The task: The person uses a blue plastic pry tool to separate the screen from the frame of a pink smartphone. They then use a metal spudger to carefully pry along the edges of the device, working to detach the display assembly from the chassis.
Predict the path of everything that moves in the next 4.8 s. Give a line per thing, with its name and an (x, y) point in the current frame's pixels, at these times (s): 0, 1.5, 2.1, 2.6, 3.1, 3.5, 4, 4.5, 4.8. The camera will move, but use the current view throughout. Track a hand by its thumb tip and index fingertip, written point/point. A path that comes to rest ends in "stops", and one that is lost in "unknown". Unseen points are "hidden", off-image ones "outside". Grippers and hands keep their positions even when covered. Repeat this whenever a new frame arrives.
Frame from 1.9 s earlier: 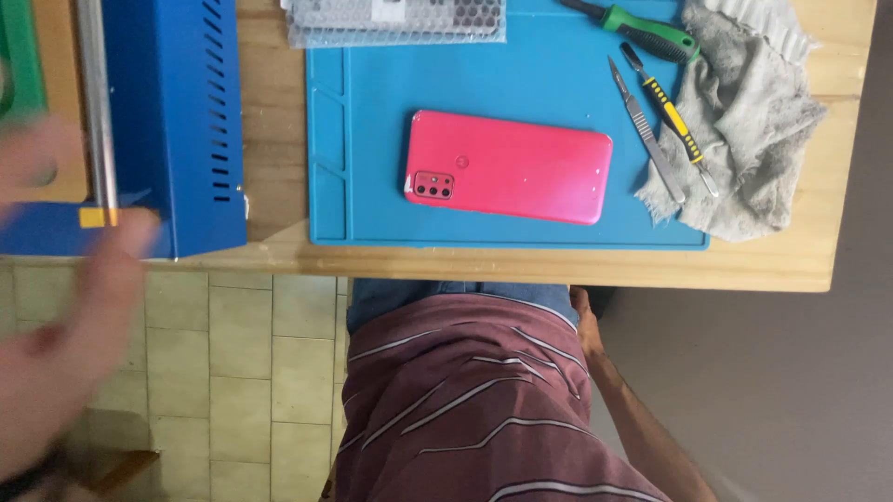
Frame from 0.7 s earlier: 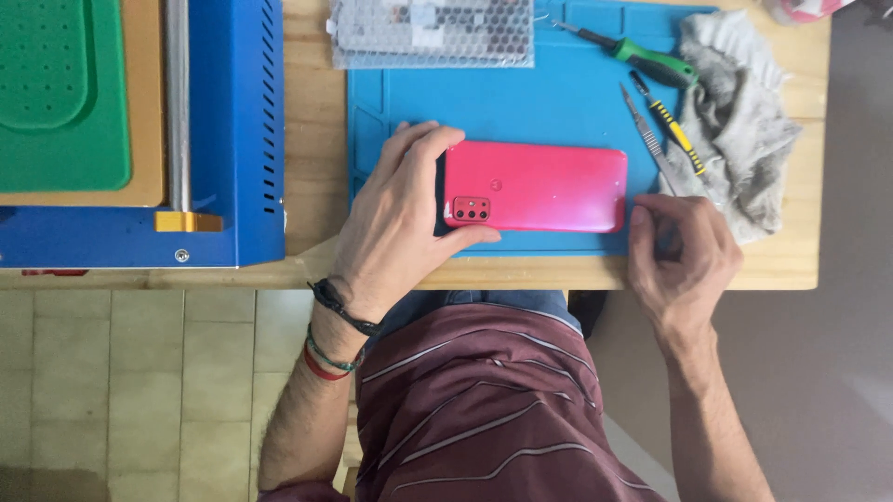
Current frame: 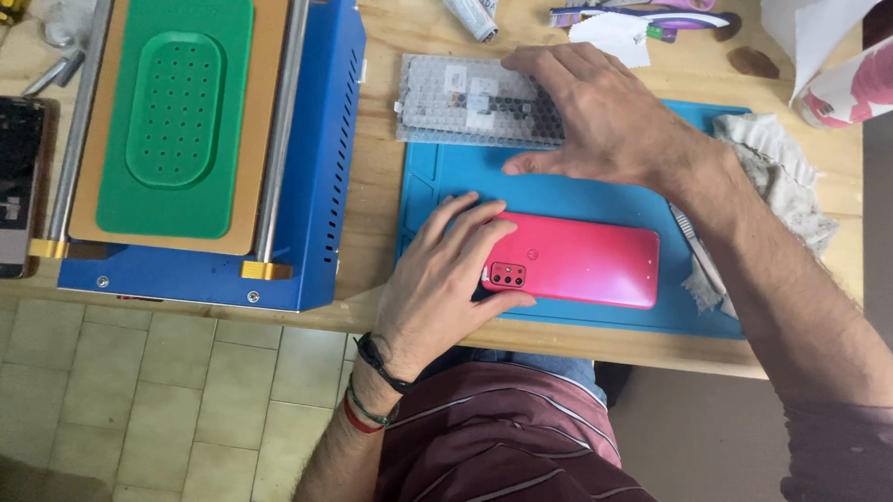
pink smartphone: (569, 261) (564, 267) (561, 255) (576, 260) (575, 258) (586, 255) (615, 218) (604, 240) (579, 255)
bubble-wrapped replacement screen: (481, 102) (409, 140) stops
small blue plastic tool with metal tip: hidden hidden (567, 94) (565, 98) (659, 159) (750, 218) (751, 231) stops
left hand: (538, 304)/(509, 227) (540, 299)/(515, 223) (540, 298)/(515, 228) (543, 302)/(522, 220) (540, 299)/(525, 216) (543, 275)/(541, 229) (561, 217)/(567, 197) (543, 238)/(553, 211) (531, 270)/(551, 259)
right hand: (510, 175)/(513, 66) (488, 172)/(494, 137) (730, 344)/(740, 394) (584, 86)/(571, 83) (646, 130)/(674, 174) (737, 222)/(757, 216) (738, 230)/(752, 213) (752, 229)/(755, 218) (749, 228)/(751, 216)

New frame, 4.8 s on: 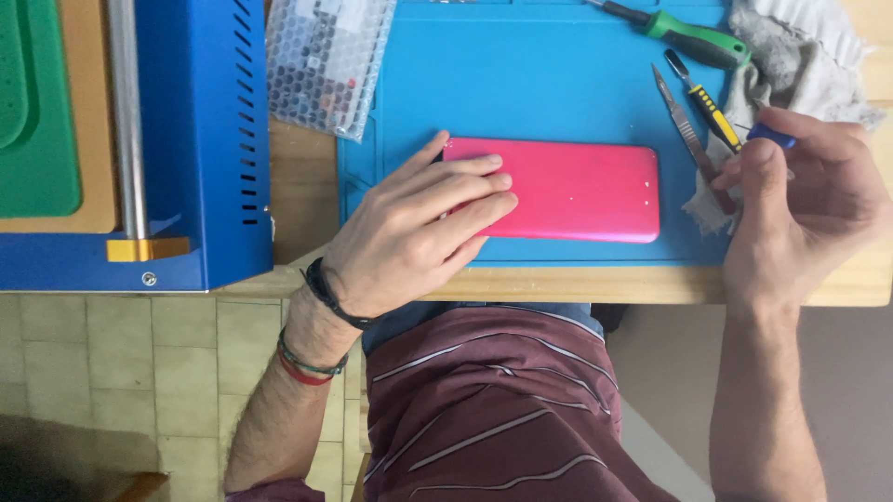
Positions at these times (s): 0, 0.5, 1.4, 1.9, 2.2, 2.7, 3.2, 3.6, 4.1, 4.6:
pink smartphone: (551, 190) (558, 189) (577, 210) (564, 204) (565, 206) (566, 202) (572, 196) (582, 177) (564, 164) (579, 176)
small blue plastic tool with metal tip: (772, 135) (773, 137) (766, 137) (757, 133) (754, 132) (760, 132) (734, 165) (717, 232) (766, 166) (626, 197)
left hand: (492, 215)/(513, 200) (497, 233)/(513, 178) (543, 212)/(536, 202) (532, 205)/(520, 205) (531, 205)/(518, 206) (535, 211)/(519, 200) (536, 210)/(520, 195) (539, 187)/(530, 171) (512, 157)/(553, 165) (540, 194)/(532, 167)
right hand: (762, 135)/(767, 119) (764, 134)/(769, 121) (758, 132)/(764, 120) (752, 135)/(756, 119) (750, 129)/(754, 118) (763, 132)/(759, 115) (737, 168)/(731, 153) (725, 217)/(709, 203) (776, 170)/(772, 150) (625, 203)/(626, 188)

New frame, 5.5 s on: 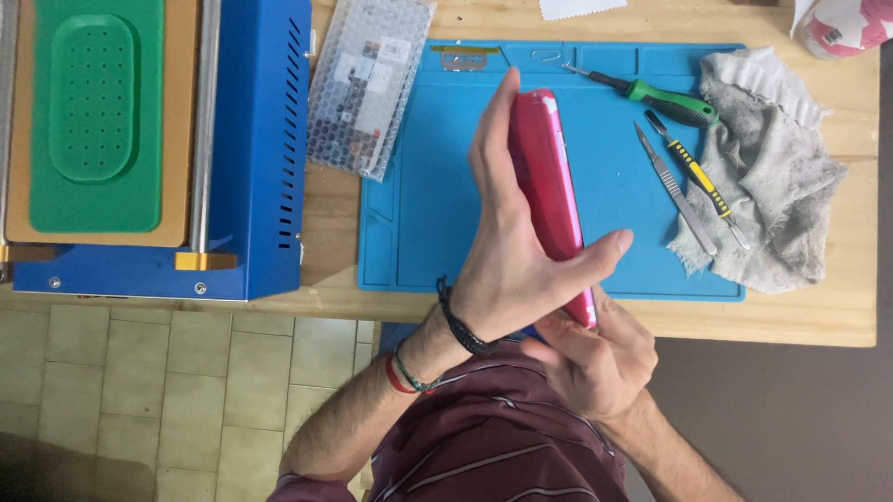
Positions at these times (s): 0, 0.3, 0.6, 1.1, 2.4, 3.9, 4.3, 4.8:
pink smartphone: (555, 202) (581, 165) (618, 207) (614, 228) (602, 229) (597, 232) (595, 232) (581, 242)
small blue plastic tool with metal tip: (583, 320) (576, 352) (759, 250) (708, 214) (707, 226) (689, 226) (690, 236) (663, 243)
left hand: (623, 236)/(519, 90) (548, 213)/(615, 104) (557, 222)/(601, 201) (589, 241)/(576, 221) (588, 241)/(572, 223) (590, 243)/(572, 225) (591, 245)/(575, 224) (587, 247)/(537, 249)
right hand: (533, 347)/(556, 317) (580, 366)/(572, 346) (762, 254)/(806, 244) (713, 212)/(736, 214) (711, 225)/(728, 213) (690, 221)/(716, 228) (688, 237)/(714, 228) (659, 254)/(695, 239)

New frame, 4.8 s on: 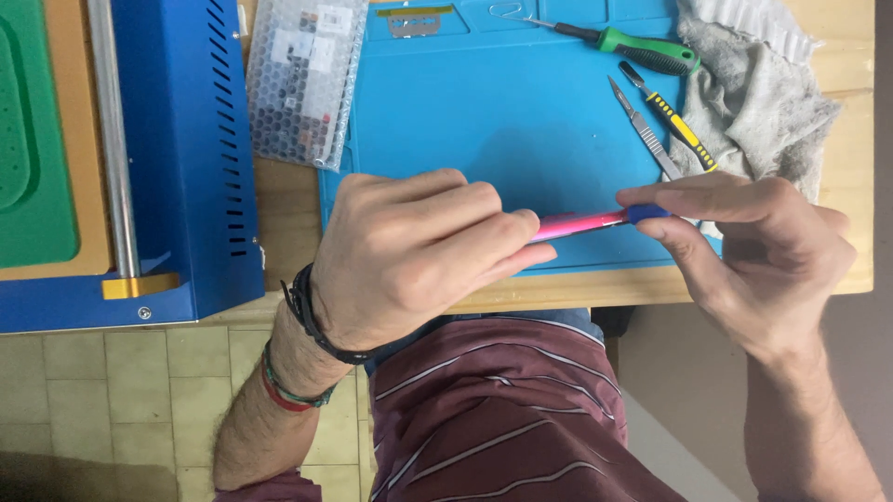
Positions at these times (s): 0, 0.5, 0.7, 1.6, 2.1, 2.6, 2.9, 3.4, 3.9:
pink smartphone: (551, 226) (584, 229) (586, 229) (588, 232) (581, 233) (559, 226) stops
small blue plastic tool with metal tip: (646, 213) (663, 223) (663, 225) (667, 235) (668, 237) (670, 219) (660, 218) stops
left hand: (559, 230)/(503, 237) (577, 218)/(510, 259) (580, 226)/(512, 258) (582, 227)/(510, 268) (575, 232)/(508, 263) (552, 239)/(500, 234) (555, 238)/(501, 238) stops
right hand: (642, 226)/(680, 206) (663, 233)/(692, 208) (668, 225)/(691, 219) (643, 240)/(655, 217) (673, 220)/(657, 209) (676, 217)/(665, 202) (663, 213)/(661, 201) (653, 220)/(661, 204) (655, 221)/(662, 206)

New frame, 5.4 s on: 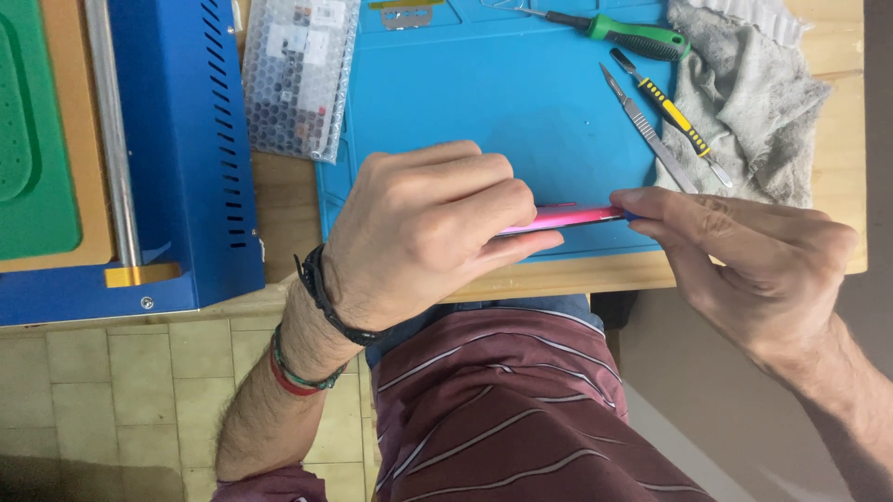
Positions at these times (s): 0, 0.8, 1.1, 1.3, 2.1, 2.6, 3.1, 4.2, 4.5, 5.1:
pink smartphone: (551, 218) (541, 218) (540, 220) (522, 210) (616, 229) (644, 232) (477, 262) (590, 210) (513, 200) (583, 128)
small blue plastic tool with metal tip: (632, 216) (625, 216) (623, 215) (621, 200) (653, 235) hidden hidden hidden hidden hidden
left hand: (566, 224)/(497, 227) (561, 228)/(490, 228) (560, 223)/(491, 223) (545, 227)/(480, 219) (541, 210)/(532, 282) (631, 234)/(575, 304) (639, 250)/(637, 335) (582, 226)/(539, 218) (517, 212)/(466, 201) (514, 130)/(513, 140)
right hand: (637, 214)/(639, 198) (631, 211)/(633, 198) (627, 212)/(627, 195) (619, 210)/(612, 191) (661, 224)/(723, 257) (678, 211)/(687, 234) (686, 233)/(676, 279) (740, 213)/(726, 218) (686, 138)/(655, 139) (603, 130)/(620, 150)

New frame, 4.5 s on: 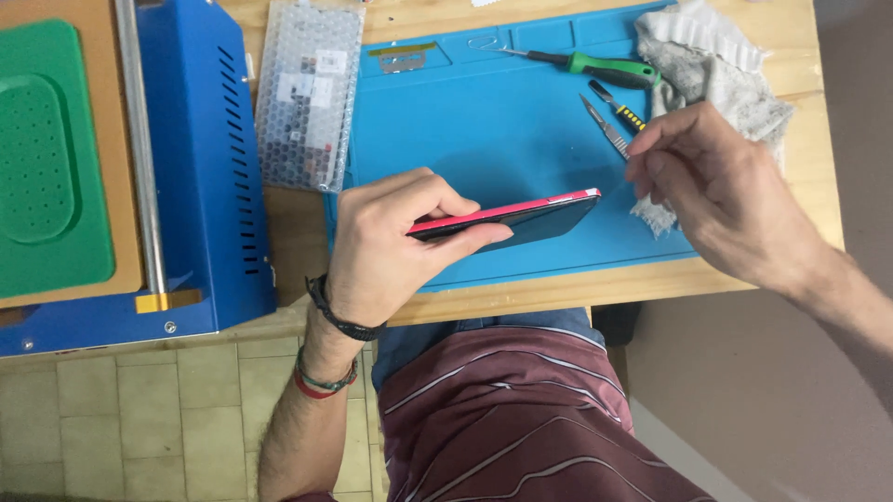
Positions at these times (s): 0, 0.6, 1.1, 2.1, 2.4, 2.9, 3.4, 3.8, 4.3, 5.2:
pink smartphone: (505, 220) (566, 153) (572, 185) (567, 195) (574, 194) (572, 194) (588, 185) (584, 189) (589, 173) (472, 202)
white SIM card tray: hidden hidden hidden hidden hidden hidden (456, 136) (406, 92) (380, 94) (380, 94)
left hand: (510, 231)/(462, 223) (503, 158)/(503, 166) (516, 139)/(515, 154) (497, 133)/(498, 161) (514, 135)/(504, 154) (515, 135)/(496, 163) (441, 126)/(430, 160) (376, 97)/(372, 74) (459, 156)/(455, 134) (409, 212)/(401, 198)
right hand: (663, 158)/(635, 160) (585, 154)/(603, 171) (598, 149)/(579, 130) (591, 150)/(572, 144) (596, 148)/(573, 126) (593, 146)/(574, 135) (615, 137)/(591, 119) (610, 140)/(584, 115) (631, 136)/(614, 96) (627, 139)/(609, 152)

